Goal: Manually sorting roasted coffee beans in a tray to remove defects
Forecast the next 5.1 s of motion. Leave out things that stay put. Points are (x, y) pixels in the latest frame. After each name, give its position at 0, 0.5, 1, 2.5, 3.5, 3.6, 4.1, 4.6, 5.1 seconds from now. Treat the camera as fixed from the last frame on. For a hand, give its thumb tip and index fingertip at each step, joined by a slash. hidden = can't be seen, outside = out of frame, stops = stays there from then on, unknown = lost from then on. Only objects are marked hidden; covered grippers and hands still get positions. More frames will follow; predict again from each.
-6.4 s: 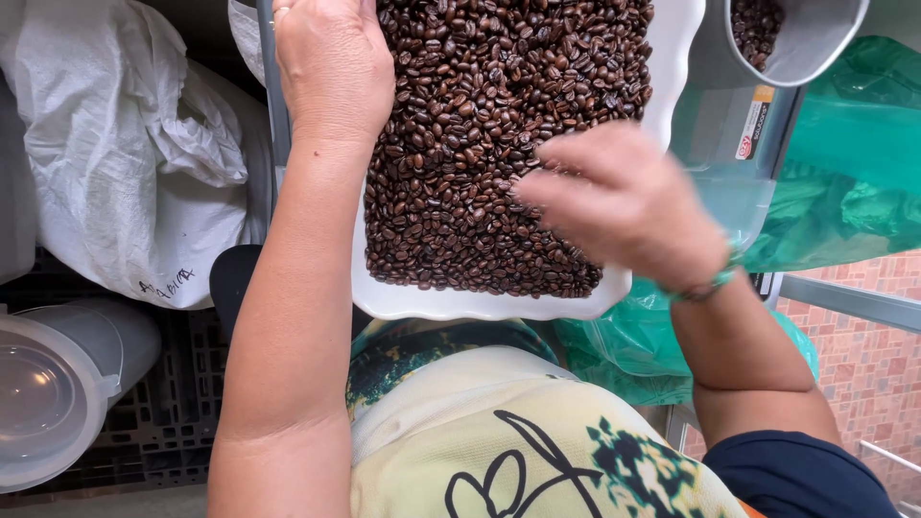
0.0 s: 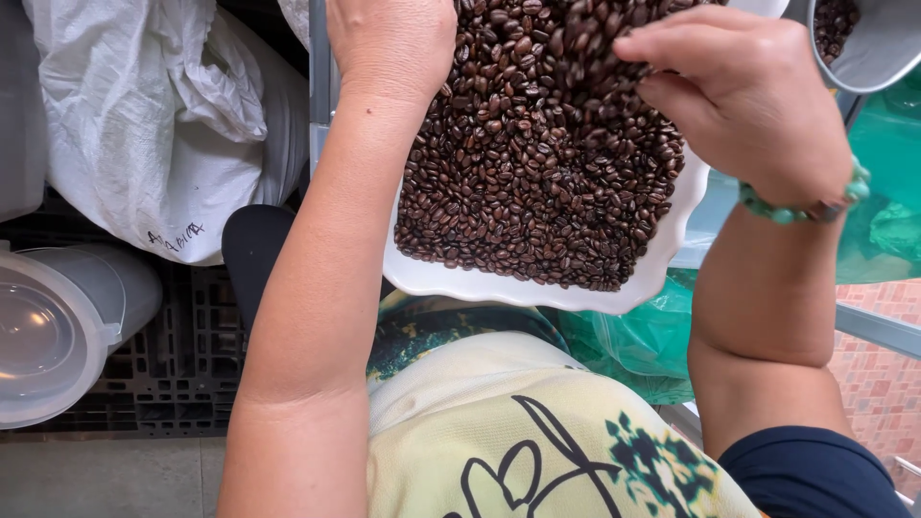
white scalloped tray of coffee beans: hidden (556, 125) (540, 117) (533, 99) (537, 86) stops
round metal cup: (872, 23) (872, 23) (872, 23) (872, 23) (872, 23) (872, 23) (862, 6) (820, 43) (820, 43)
right hand: (643, 73)/(622, 49) (707, 106)/(751, 41) (706, 69)/outside (708, 74)/(736, 3) (705, 45)/(703, 52) (784, 27)/(770, 34) (779, 27)/(765, 68) (743, 94)/(755, 90) (630, 44)/(635, 15)

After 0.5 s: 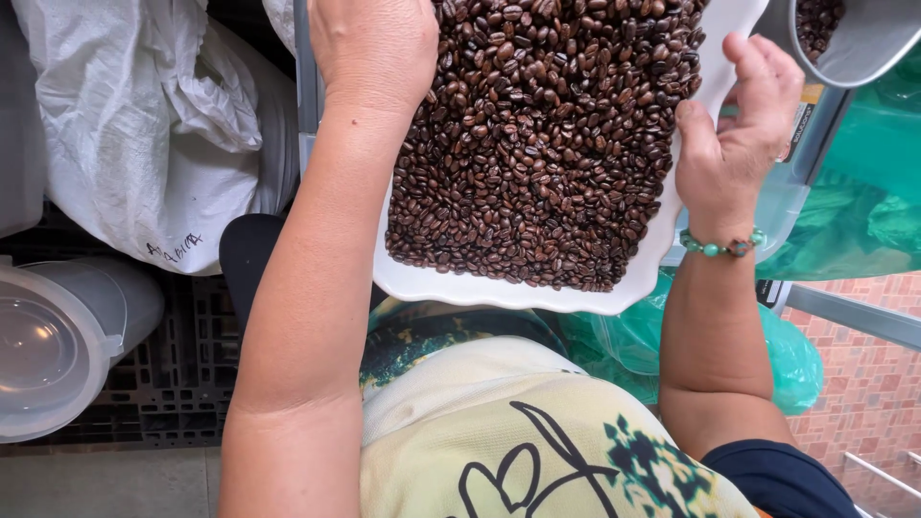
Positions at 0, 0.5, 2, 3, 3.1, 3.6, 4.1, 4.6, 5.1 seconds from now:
white scalloped tray of coffee beans: (544, 127) (527, 119) (519, 102) (522, 90) stops
round metal cup: (855, 20) (855, 20) (855, 20) (855, 20) (855, 20) outside (805, 36) stops
left hand: outside/(393, 3) outside (517, 321)/(534, 217) (514, 313)/(523, 222) (514, 312)/(522, 222) (514, 312)/(521, 220) (513, 309)/(521, 227) (496, 300)/(519, 239) (498, 259)/(508, 246)
right hand: (694, 104)/(734, 38) (691, 67)/outside (694, 71)/(718, 1) (687, 43)/(686, 50) (765, 23)/(752, 30) (763, 23)/(752, 64) (729, 90)/(740, 86) (614, 44)/(618, 16) (665, 24)/(664, 33)

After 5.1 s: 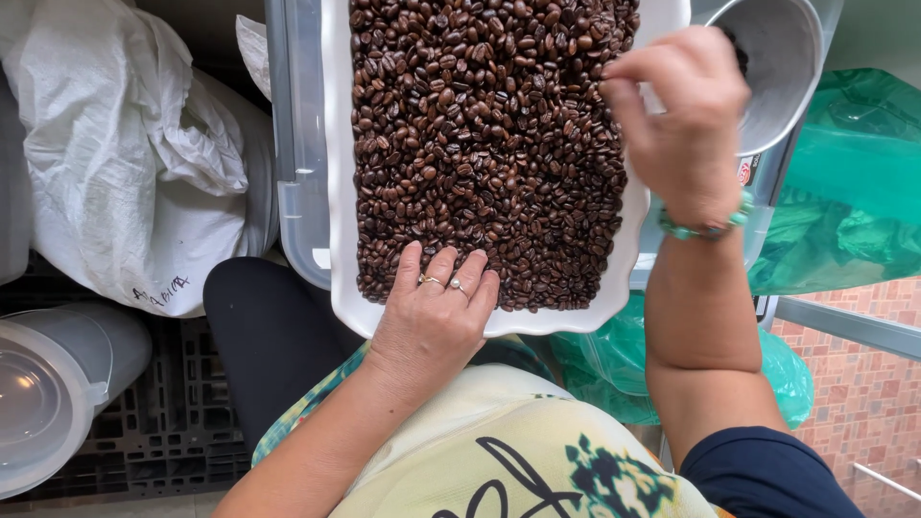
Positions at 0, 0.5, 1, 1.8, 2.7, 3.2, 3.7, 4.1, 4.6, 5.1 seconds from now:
left hand: (479, 291)/(488, 277) (471, 293)/(470, 308) (474, 292)/(475, 298) (474, 291)/(475, 303) (475, 292)/(477, 302) (471, 289)/(473, 305) (474, 287)/(474, 302) (472, 289)/(469, 320) (471, 300)/(472, 316) (473, 298)/(474, 314)
right hand: (620, 68)/(620, 76) (683, 115)/(677, 118) (529, 134)/(527, 114) (534, 142)/(532, 153) (476, 243)/(444, 232) (477, 95)/(462, 104) (576, 44)/(573, 28) (534, 253)/(517, 239) (462, 144)/(451, 130) (474, 134)/(473, 137)

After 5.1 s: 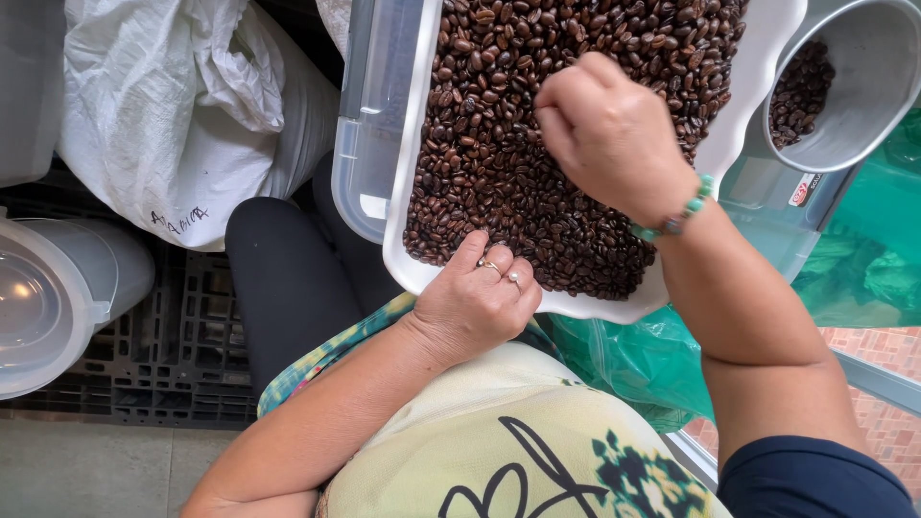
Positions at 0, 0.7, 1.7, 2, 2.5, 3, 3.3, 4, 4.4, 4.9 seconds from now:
right hand: (555, 101)/(554, 104) (760, 86)/(759, 86) (516, 144)/(516, 125) (510, 145)/(511, 126) (522, 135)/(516, 134) (857, 80)/(856, 61) (807, 107)/(815, 83) (590, 239)/(580, 227) (575, 179)/(548, 172) (694, 58)/(663, 27)

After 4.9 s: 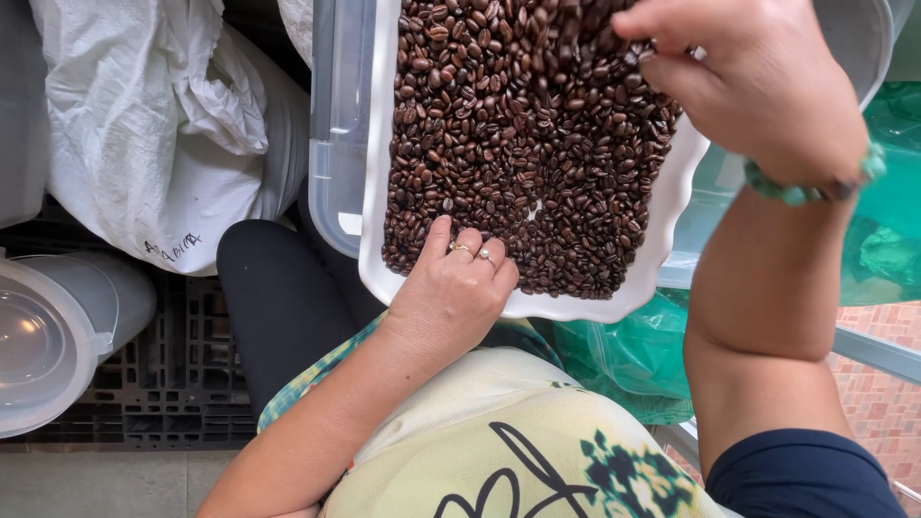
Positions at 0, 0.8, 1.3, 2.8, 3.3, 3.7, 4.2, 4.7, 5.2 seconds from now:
left hand: (487, 269)/(492, 278) (491, 273)/(493, 268) (490, 273)/(493, 265) (481, 296)/(498, 245) (480, 298)/(498, 245) (480, 301)/(501, 244) (484, 307)/(506, 236) (483, 309)/(506, 228) (531, 291)/(507, 193)
right hand: (653, 55)/(619, 27) (602, 220)/(594, 201) (617, 158)/(627, 99) (598, 9)/outside outside outside (836, 42)/(833, 28) (562, 149)/(542, 76) (622, 96)/(606, 71)

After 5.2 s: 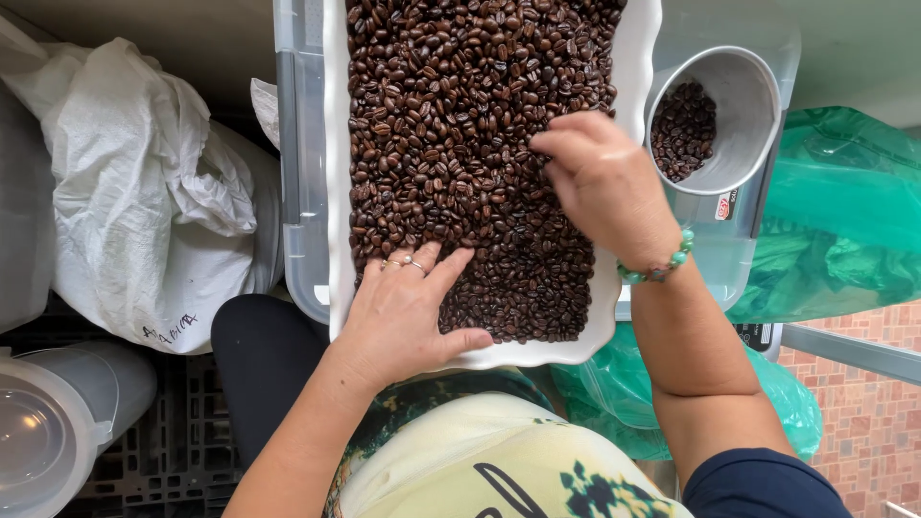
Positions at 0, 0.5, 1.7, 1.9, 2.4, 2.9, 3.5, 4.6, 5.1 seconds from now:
left hand: (495, 340)/(465, 251) (455, 235)/(424, 171) (412, 142)/(411, 149) (411, 105)/(422, 112) (385, 103)/(422, 93) (360, 102)/(400, 98) (363, 115)/(418, 83) (350, 115)/(414, 86) (338, 104)/(374, 97)
right hand: (553, 158)/(534, 139) (575, 118)/(560, 62) (526, 161)/(500, 110) (499, 192)/(471, 131) (497, 162)/(473, 109) (484, 172)/(465, 111) (429, 64)/(408, 50) (451, 56)/(415, 38) (512, 107)/(489, 72)

